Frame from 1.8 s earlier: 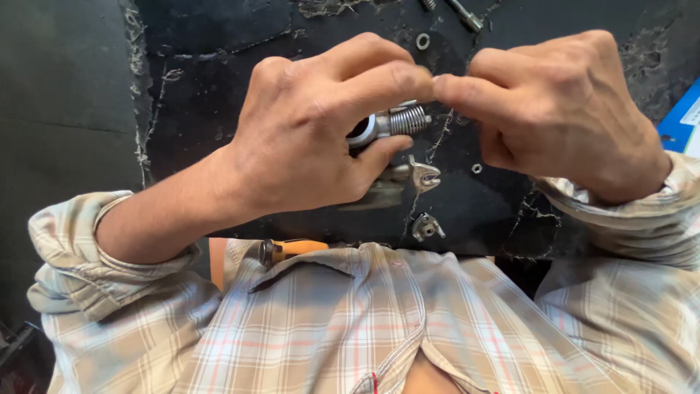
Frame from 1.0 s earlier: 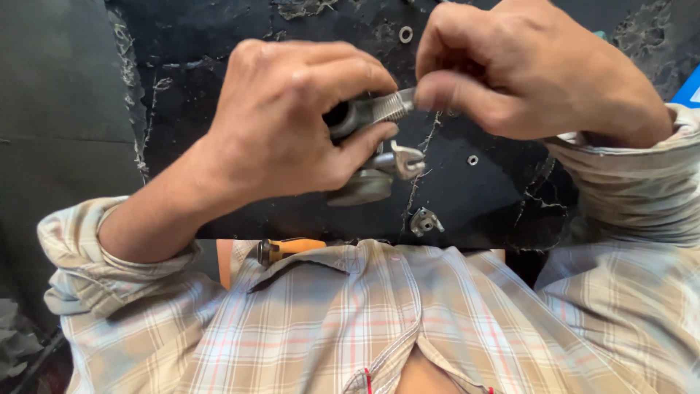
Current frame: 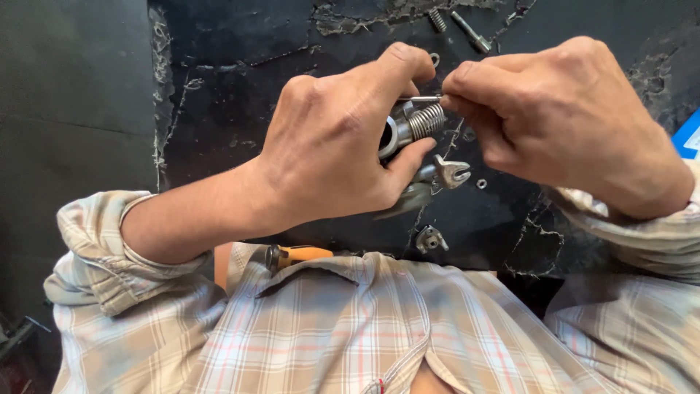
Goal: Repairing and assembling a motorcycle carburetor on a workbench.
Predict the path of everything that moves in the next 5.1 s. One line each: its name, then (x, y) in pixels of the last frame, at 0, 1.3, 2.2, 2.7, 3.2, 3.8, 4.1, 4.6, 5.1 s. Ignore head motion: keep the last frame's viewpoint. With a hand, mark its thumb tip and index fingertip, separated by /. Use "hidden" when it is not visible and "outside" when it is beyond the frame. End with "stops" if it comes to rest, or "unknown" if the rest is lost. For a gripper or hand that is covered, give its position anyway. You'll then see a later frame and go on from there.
metal carburetor body: (402, 148) (397, 156) (395, 158) (379, 163) (361, 167) (351, 180) (353, 179) (340, 153) (336, 161)
red-handled screwdriver: (436, 98) (438, 116) (426, 116) (427, 119) (417, 131) (403, 136) (396, 127) (344, 113) (332, 123)
metal throttle cam: (430, 240) (430, 240) (430, 240) (430, 240) (430, 240) (430, 240) (430, 240) (435, 213) (443, 207)
left hand: (427, 142)/(426, 70) (424, 142)/(398, 112) (412, 100)/(421, 89) (382, 113)/(416, 123) (374, 131)/(425, 122) (368, 155)/(396, 132) (362, 154)/(405, 126) (329, 132)/(354, 115) (318, 137)/(334, 125)
right hand: (463, 111)/(459, 98) (451, 104)/(442, 93) (436, 101)/(434, 94) (452, 78)/(461, 62) (467, 108)/(444, 43) (429, 112)/(405, 40) (454, 168)/(481, 118) (426, 244)/(437, 195) (436, 219)/(443, 189)

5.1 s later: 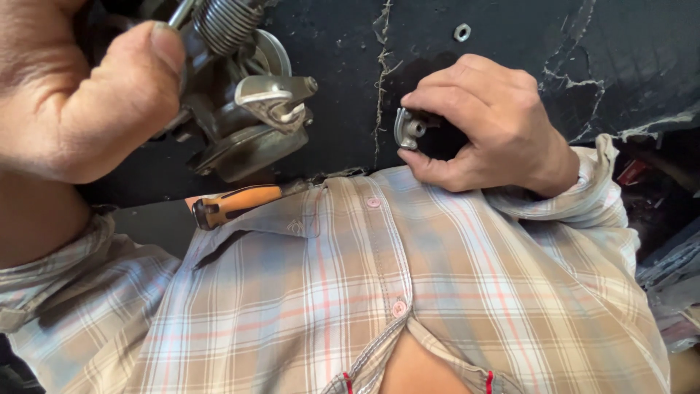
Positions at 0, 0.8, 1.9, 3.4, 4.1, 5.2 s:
metal carburetor body: (219, 85) (229, 104) (222, 107) (221, 131) (214, 156) (211, 168)
red-handled screwdriver: (184, 11) (239, 13) (220, 28) (248, 46) (270, 56) (282, 71)
metal throttle cam: (411, 128) (419, 152) (398, 112) (391, 138) (469, 128) (464, 75)
left hand: (165, 45)/(190, 15) (196, 66)/(235, 16) (182, 71)/(207, 26) (178, 121)/(248, 38) (172, 140)/(255, 62) (178, 154)/(268, 85)
right hand: (405, 142)/(410, 100) (412, 175)/(412, 123) (421, 130)/(390, 113) (410, 147)/(390, 125) (514, 155)/(440, 111) (510, 73)/(443, 39)

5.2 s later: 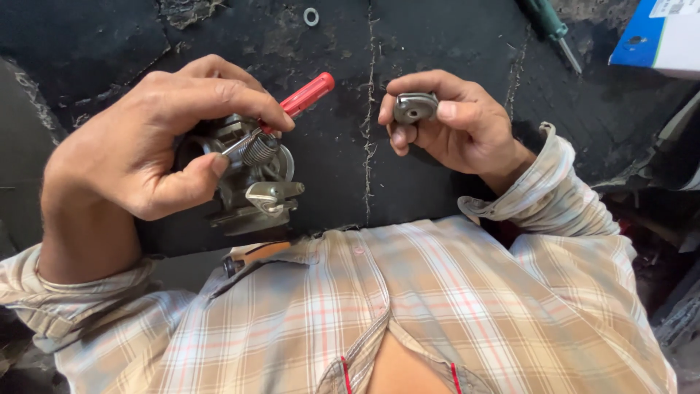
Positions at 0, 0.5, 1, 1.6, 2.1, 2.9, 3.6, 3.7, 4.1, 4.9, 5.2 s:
metal carburetor body: (238, 175) (238, 177) (234, 177) (230, 180) (233, 182) (232, 189) (228, 190) (224, 192) (253, 201) (264, 210) (263, 218)
red-handled screwdriver: (282, 112) (280, 114) (277, 112) (274, 115) (277, 118) (268, 132) (257, 139) (252, 142) (266, 133) (253, 121) (245, 121)
metal throttle cam: (415, 108) (427, 120) (418, 125) (399, 139) (400, 133) (382, 148) (318, 148) (317, 145) (316, 140) (318, 117) (322, 109)
left hand: (218, 166)/(275, 121) (212, 166)/(277, 120) (206, 165)/(271, 120) (205, 170)/(270, 123) (207, 173)/(272, 125) (211, 181)/(268, 133) (220, 188)/(274, 131) (220, 186)/(271, 128) (237, 185)/(277, 117) (245, 168)/(268, 109) (243, 166)/(265, 115)
right hand: (448, 103)/(397, 87) (459, 136)/(418, 96) (448, 138)/(396, 93) (420, 162)/(385, 111) (422, 141)/(422, 125) (405, 168)/(394, 127) (329, 176)/(319, 124) (324, 172)/(320, 121) (321, 162)/(323, 125) (328, 154)/(324, 103) (327, 142)/(326, 88)

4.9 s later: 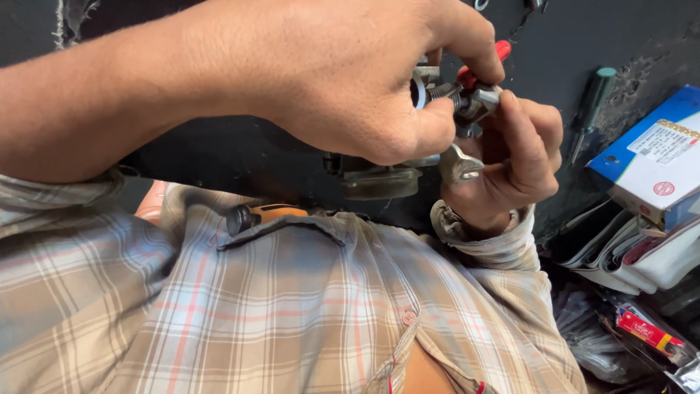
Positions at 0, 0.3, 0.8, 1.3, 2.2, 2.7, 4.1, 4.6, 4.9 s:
metal carburetor body: (394, 166) (395, 174) (383, 188) (395, 174) (479, 139) (458, 130) (443, 117) (433, 97) (434, 95)
red-handled screwdriver: (470, 76) (472, 72) (456, 70) (464, 43) outside outside outside outside outside
metal throttle cam: (478, 105) (488, 101) (492, 100) (536, 84) (498, 77) (469, 61) (457, 76) (446, 64) (445, 68)
left hand: (432, 116)/(473, 72) (445, 115)/(478, 77) (422, 111)/(458, 83) (450, 109)/(476, 134) (500, 36)/(495, 61) (414, 81)/(420, 57) (389, 77)/(414, 43) (394, 56)/(434, 3) (393, 56)/outside
right hand: (448, 141)/(508, 99) (461, 131)/(516, 87) (468, 126)/(521, 87) (531, 103)/(557, 81) (479, 95)/(515, 67) (450, 75)/(487, 62) (436, 91)/(476, 67) (433, 83)/(463, 53) (426, 93)/(460, 59)

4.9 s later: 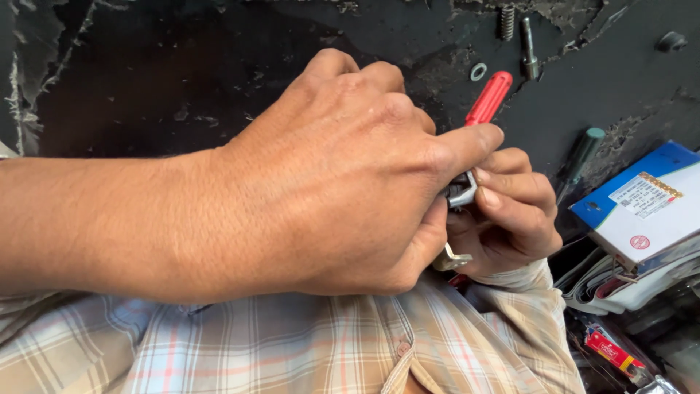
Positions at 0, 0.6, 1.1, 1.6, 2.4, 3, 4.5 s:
metal carburetor body: (448, 256) (388, 264) (355, 227) (334, 222) (381, 228) (405, 237) (385, 241)
red-handled screwdriver: (480, 114) (467, 106) (422, 119) (380, 115) (346, 29) (452, 85) (453, 193)
metal throttle cam: (462, 190) (450, 176) (424, 177) (409, 178) (431, 162) (449, 196) (435, 199)
left hand: (409, 206)/(470, 141) (410, 195)/(482, 117) (400, 195)/(465, 107) (394, 198)/(400, 166) (413, 176)/(413, 148) (434, 194)/(443, 181) (427, 198)/(412, 191)
right hand: (439, 205)/(478, 193) (430, 196)/(466, 182) (419, 199)/(445, 182) (418, 189)/(433, 176) (419, 283)/(497, 183) (441, 108)/(426, 93) (456, 189)/(453, 182)

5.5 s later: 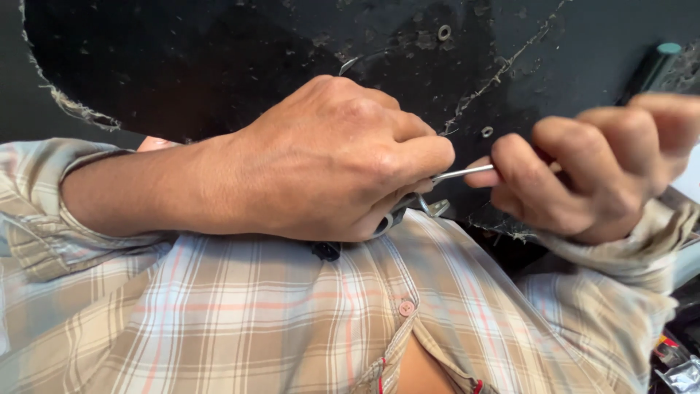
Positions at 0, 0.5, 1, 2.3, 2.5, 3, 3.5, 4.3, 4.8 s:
metal carburetor body: (392, 216) (400, 211) (387, 207) (380, 193) (381, 196) (386, 196) (388, 196) (372, 220) (377, 221)
red-handled screwdriver: (490, 167) (480, 199) (481, 201) (473, 195) (473, 200) (477, 195) (475, 188) (472, 202) (562, 209)
metal throttle cam: hidden hidden (432, 181) (417, 176) (419, 178) (424, 173) (426, 178) (415, 185) (418, 188)
left hand: (418, 176)/(401, 172) (407, 171)/(394, 172) (392, 236)/(415, 172) (395, 234)/(405, 174) (396, 231)/(414, 168) (402, 242)/(420, 161) (401, 241)/(411, 169) (416, 174)/(404, 175) (412, 170)/(397, 175)
right hand: (472, 171)/(509, 140) (464, 187)/(492, 175) (462, 194)/(494, 177) (460, 196)/(493, 164) (456, 195)/(490, 173) (456, 187)/(493, 167) (463, 180)/(493, 162) (456, 201)/(510, 211) (487, 220)/(519, 202)

